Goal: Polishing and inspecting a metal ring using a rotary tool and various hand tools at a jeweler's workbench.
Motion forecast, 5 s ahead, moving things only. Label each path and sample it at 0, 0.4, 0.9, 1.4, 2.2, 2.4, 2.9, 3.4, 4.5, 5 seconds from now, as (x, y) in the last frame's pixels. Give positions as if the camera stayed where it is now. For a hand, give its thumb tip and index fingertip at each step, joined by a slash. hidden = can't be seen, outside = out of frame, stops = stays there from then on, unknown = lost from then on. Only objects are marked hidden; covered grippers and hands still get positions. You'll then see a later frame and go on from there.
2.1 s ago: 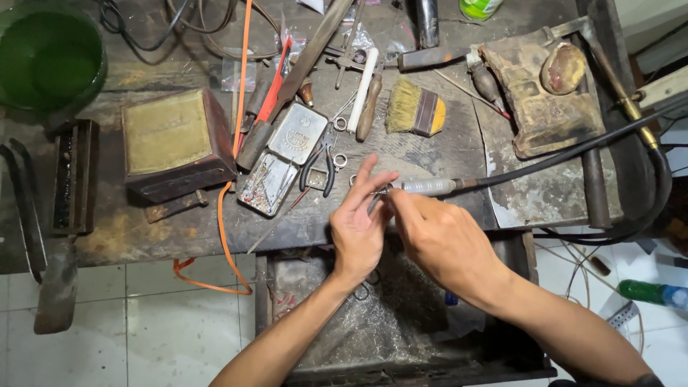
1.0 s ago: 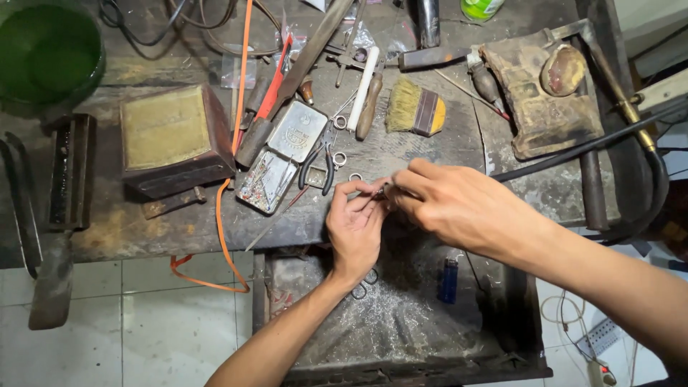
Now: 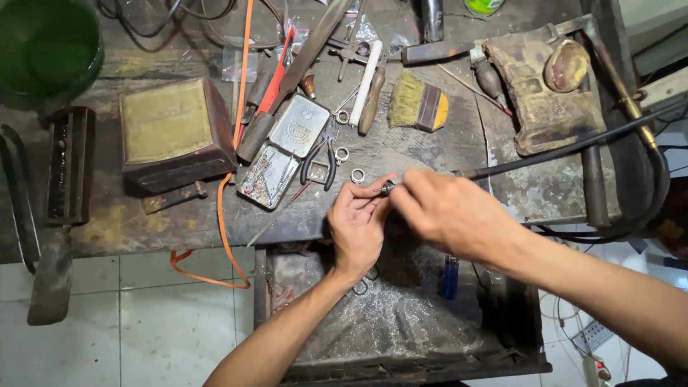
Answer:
silver rotary tool handpiece: (393, 186) (399, 185) (399, 190) (400, 187) (399, 188) (403, 188) (424, 188) (461, 223) (534, 183) (525, 162)
small metal chuck key: (390, 187) (392, 187) (396, 189) (398, 187) (399, 185) (404, 186) (416, 142) (428, 97) stops
white wax stick: (365, 83) (365, 83) (365, 83) (365, 83) (365, 83) (365, 83) (365, 83) (365, 83) (365, 83) (377, 55)
left hand: (392, 196)/(378, 195) (390, 196)/(381, 189) (393, 197)/(392, 194) (393, 194)/(388, 198) (391, 195)/(388, 199) (396, 196)/(389, 199) (394, 195)/(388, 194) (423, 242)/(423, 247) (359, 147)/(351, 140) (380, 80)/(367, 90)
right hand: (411, 200)/(412, 198) (412, 195)/(418, 200) (416, 195)/(421, 197) (422, 195)/(421, 204) (415, 200)/(415, 199) (424, 202)/(423, 205) (432, 138)/(439, 104) (483, 247)/(446, 234) (515, 175)/(554, 172) (503, 155)/(540, 151)

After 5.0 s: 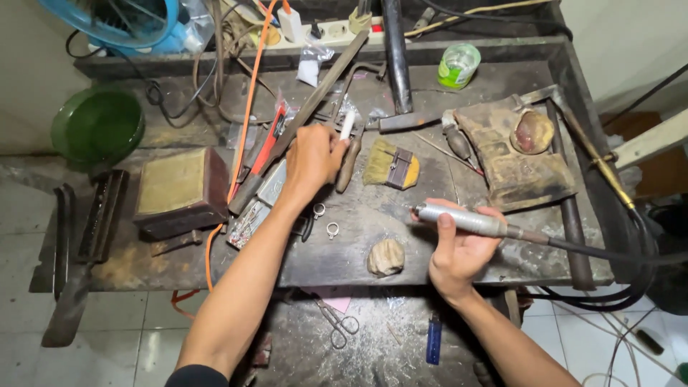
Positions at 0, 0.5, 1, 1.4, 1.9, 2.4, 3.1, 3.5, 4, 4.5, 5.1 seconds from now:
silver rotary tool handpiece: (462, 220) (459, 220) (449, 221) (456, 221) (461, 228) (457, 229) (448, 222) (448, 208) (471, 232) (438, 222) (433, 228)
white wax stick: (347, 126) (383, 192) (384, 194) (326, 154) (315, 153) stops
silver ring: (332, 229) (332, 229) (332, 229) (332, 229) (334, 227) (384, 234) (383, 237) (378, 235) (367, 227) (367, 231) (378, 242)
left hand: (346, 146)/(336, 155) (382, 187)/(386, 187) (381, 187)/(385, 187) (332, 153)/(331, 157) (312, 231)/(340, 208) (376, 228)/(387, 218) (373, 241)/(382, 229) (367, 241)/(375, 223) (363, 234)/(367, 222) (369, 242)/(364, 233) (374, 248)/(376, 237)
right hand: (441, 214)/(476, 211) (452, 217)/(480, 209) (436, 217)/(465, 209) (447, 218)/(474, 209) (449, 224)/(474, 216) (444, 220)/(473, 213) (452, 204)/(460, 206) (482, 178)/(454, 195) (511, 195)/(490, 218) (457, 190)/(446, 213) (446, 197)/(441, 218)

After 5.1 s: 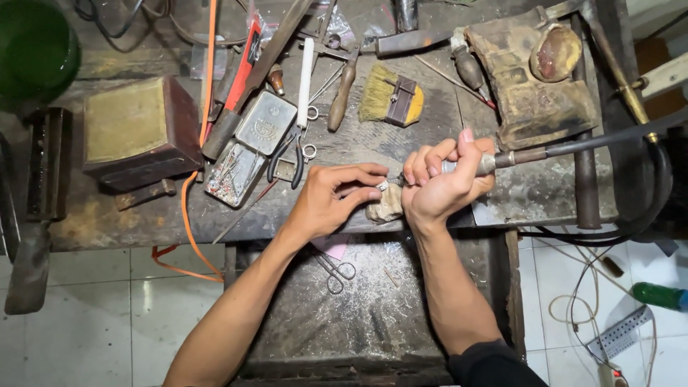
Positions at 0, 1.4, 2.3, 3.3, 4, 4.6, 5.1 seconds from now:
right hand: (467, 131)/(460, 156) (437, 136)/(442, 163) (434, 141)/(442, 164) (439, 144)/(446, 169) (428, 143)/(439, 168) (440, 147)/(447, 172) (429, 148)/(439, 170)

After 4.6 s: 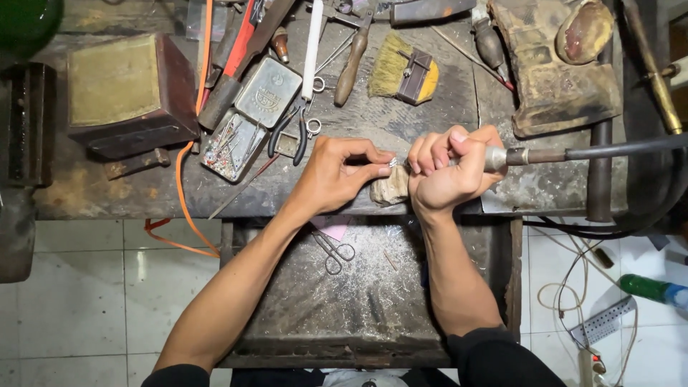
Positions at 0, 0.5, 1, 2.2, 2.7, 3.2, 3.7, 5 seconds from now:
left hand: (393, 172)/(386, 167) (390, 172)/(385, 168) (392, 169)/(383, 167) (392, 168)/(382, 168) (391, 168)/(383, 166) (391, 170)/(382, 171) (381, 149)/(395, 146) (391, 171)/(385, 169)
right hand: (457, 129)/(462, 156) (444, 129)/(453, 154) (456, 132)/(461, 157) (440, 129)/(450, 154) (439, 129)/(449, 155) (444, 130)/(452, 155) (460, 132)/(463, 155) (440, 125)/(449, 150)

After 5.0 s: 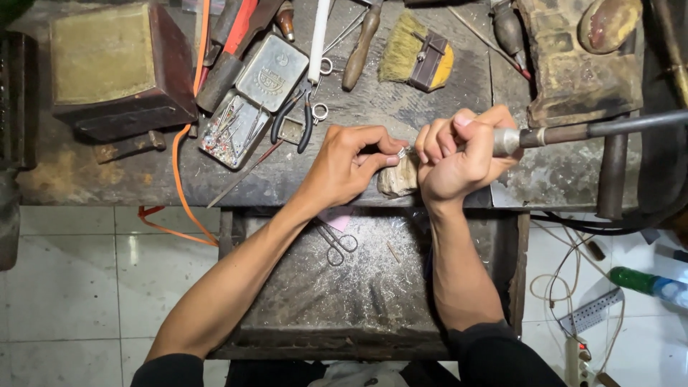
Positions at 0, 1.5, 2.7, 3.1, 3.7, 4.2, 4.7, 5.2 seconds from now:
silver rotary tool handpiece: (469, 145) (557, 133) (542, 159) (556, 184) stops
small metal chuck key: (429, 48) (429, 48) (429, 48) (429, 48) (428, 46) (433, 38) (438, 29) (443, 20)
silver ring: (401, 153) (390, 148) (393, 151) (392, 150) (386, 148) (386, 150) (371, 127) (375, 132)
yellow stubby paintbrush: (417, 55) (417, 55) (417, 55) (417, 55) (417, 55) (417, 55) (413, 51) (452, 97)
left hand: (402, 161)/(396, 159) (393, 159)/(402, 128) (398, 168)/(392, 154) (398, 165)/(396, 152) (394, 158)/(386, 156) (394, 160)/(385, 158) (380, 141)/(375, 133) (384, 145)/(377, 138)
right hand: (459, 114)/(467, 141) (606, 90)/(586, 109) (579, 122)/(575, 124) (621, 165)/outside (429, 54)/(433, 38) (461, 30)/(467, 30) (413, 82)/(447, 47) (483, 128)/(471, 109)

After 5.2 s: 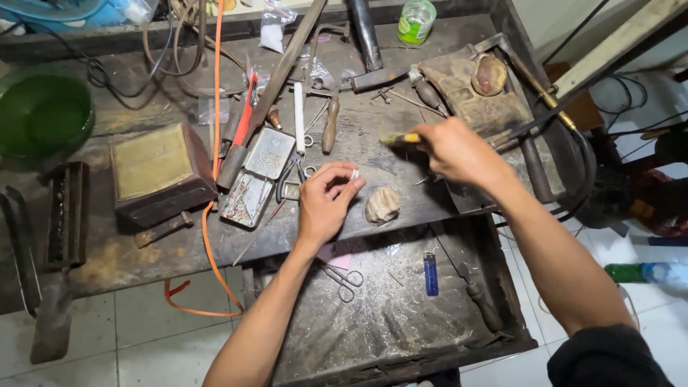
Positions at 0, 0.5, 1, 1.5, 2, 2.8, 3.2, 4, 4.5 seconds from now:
silver ring: (355, 174) (354, 174) (338, 166) (379, 287) (361, 285) (379, 286) (389, 286) (346, 276) (351, 282)
yellow stubby paintbrush: (402, 141) (401, 156) (391, 161) (360, 157) (347, 172) (364, 251) (438, 279) (415, 153) (418, 181)
left hand: (363, 181)/(357, 178) (363, 180)/(358, 178) (341, 168)/(344, 172) (381, 289)/(384, 285) (370, 296)/(358, 293) (374, 303)/(385, 294) (391, 290)/(382, 297) (347, 283)/(349, 278) (355, 290)/(355, 284)
right hand: (431, 156)/(418, 147) (411, 167)/(409, 161) (408, 168)/(400, 158) (377, 155)/(359, 159) (376, 171)/(342, 169) (372, 255)/(358, 237) (445, 287)/(450, 277) (433, 168)/(415, 148) (454, 180)/(419, 191)

